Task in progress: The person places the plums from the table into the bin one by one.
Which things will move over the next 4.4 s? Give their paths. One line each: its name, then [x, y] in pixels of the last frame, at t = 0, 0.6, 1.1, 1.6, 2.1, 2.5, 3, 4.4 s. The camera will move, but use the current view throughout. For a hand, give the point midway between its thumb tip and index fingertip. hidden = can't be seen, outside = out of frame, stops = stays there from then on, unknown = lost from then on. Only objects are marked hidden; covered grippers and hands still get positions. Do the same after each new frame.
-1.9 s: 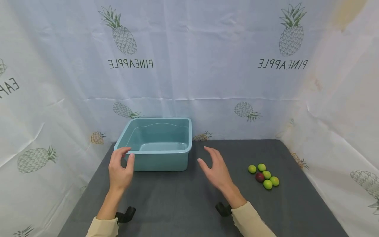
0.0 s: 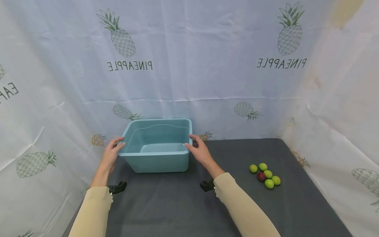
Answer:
light blue plastic bin: [156, 146] [157, 147] [161, 148] [165, 149] [169, 152] [171, 153] [173, 155] [183, 159]
left hand: [120, 140] [123, 143] [125, 144] [128, 146] [131, 149] [134, 152] [137, 153] [147, 158]
right hand: [187, 140] [187, 141] [191, 143] [195, 144] [200, 147] [203, 148] [206, 151] [220, 157]

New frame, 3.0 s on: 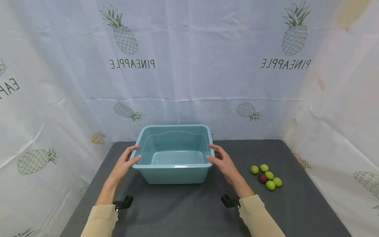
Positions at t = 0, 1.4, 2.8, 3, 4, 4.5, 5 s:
light blue plastic bin: [174, 155] [185, 159] [192, 163] [194, 164] [198, 168] stops
left hand: [138, 152] [148, 157] [155, 160] [156, 160] [160, 165] stops
right hand: [208, 152] [222, 157] [231, 160] [232, 161] [239, 165] stops

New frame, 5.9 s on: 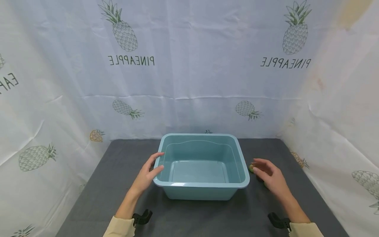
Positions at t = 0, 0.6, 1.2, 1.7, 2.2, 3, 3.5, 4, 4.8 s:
green plum: [275, 180] [275, 180] [275, 180] [275, 180] [276, 180] [275, 174] [268, 169] [260, 163] [251, 152]
right hand: [256, 166] [269, 168] [278, 172] [279, 177] [278, 178] [275, 173] [269, 167] [262, 162] [253, 151]

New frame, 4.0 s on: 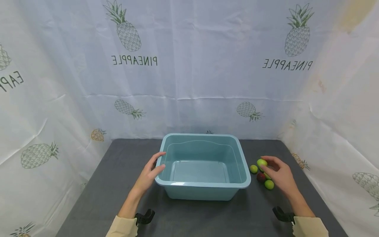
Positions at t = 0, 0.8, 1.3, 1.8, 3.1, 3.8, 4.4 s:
green plum: [262, 163] [253, 152] [247, 148] [238, 144] [223, 138] [209, 134] [198, 134]
right hand: [263, 163] [255, 152] [247, 148] [238, 144] [222, 138] [208, 134] [197, 135]

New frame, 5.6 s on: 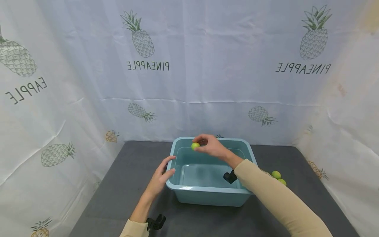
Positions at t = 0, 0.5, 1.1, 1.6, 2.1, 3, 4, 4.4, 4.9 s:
green plum: [195, 146] [192, 151] [192, 154] [193, 171] stops
right hand: [194, 147] [192, 151] [192, 153] [194, 151] [198, 144] [220, 140] [244, 149] [251, 155] [261, 162]

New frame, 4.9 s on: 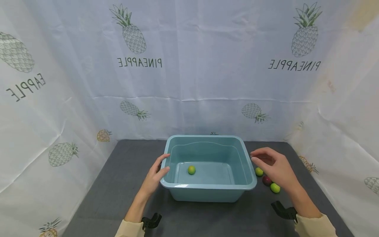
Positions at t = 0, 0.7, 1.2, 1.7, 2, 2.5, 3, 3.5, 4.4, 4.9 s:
green plum: [275, 188] [275, 188] [275, 188] [275, 188] [275, 188] [275, 188] [275, 187] [275, 186] [271, 179] [267, 176]
right hand: [255, 158] [269, 168] [275, 172] [279, 178] [281, 181] [279, 185] [278, 186] [278, 185] [273, 178] [268, 177]

